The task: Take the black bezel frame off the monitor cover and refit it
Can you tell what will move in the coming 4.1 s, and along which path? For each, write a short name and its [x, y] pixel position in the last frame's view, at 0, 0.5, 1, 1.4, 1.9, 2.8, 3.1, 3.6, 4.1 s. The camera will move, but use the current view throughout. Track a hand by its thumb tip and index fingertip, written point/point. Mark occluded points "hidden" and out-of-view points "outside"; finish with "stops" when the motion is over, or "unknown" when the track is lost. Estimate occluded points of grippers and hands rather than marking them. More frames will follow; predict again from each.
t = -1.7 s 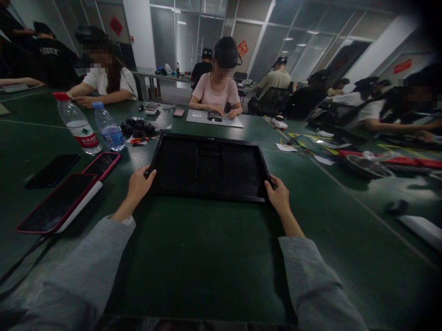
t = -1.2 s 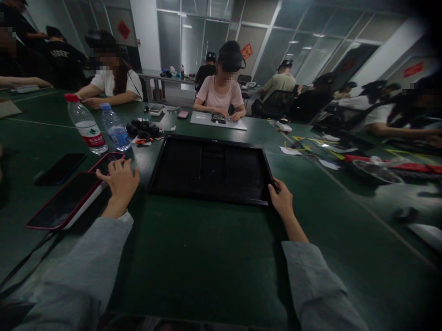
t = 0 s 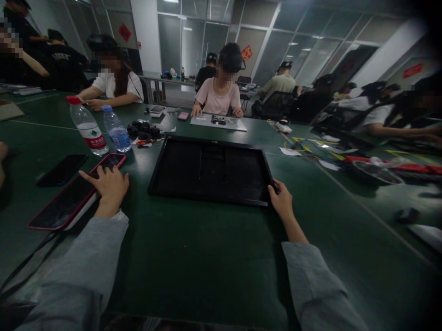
left hand: [128, 174]/[119, 170] [137, 172]/[131, 160] [138, 171]/[127, 163] [139, 171]/[129, 163] [145, 165]/[148, 164] [161, 172]/[160, 168] [161, 172]/[159, 167] [156, 169]/[153, 165] [160, 171]/[158, 168]

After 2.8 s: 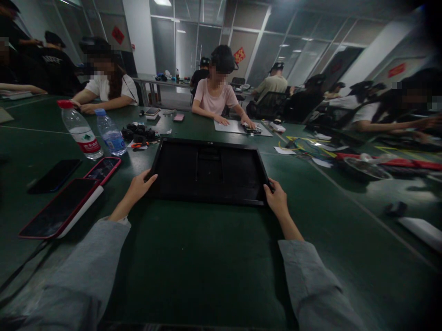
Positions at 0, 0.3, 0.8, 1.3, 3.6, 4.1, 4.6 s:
right hand: [265, 185]/[267, 179] [265, 185]/[270, 177] [264, 184]/[268, 178] [265, 185]/[266, 178] [265, 185]/[265, 179] [265, 186]/[266, 179] [238, 184]/[240, 170]

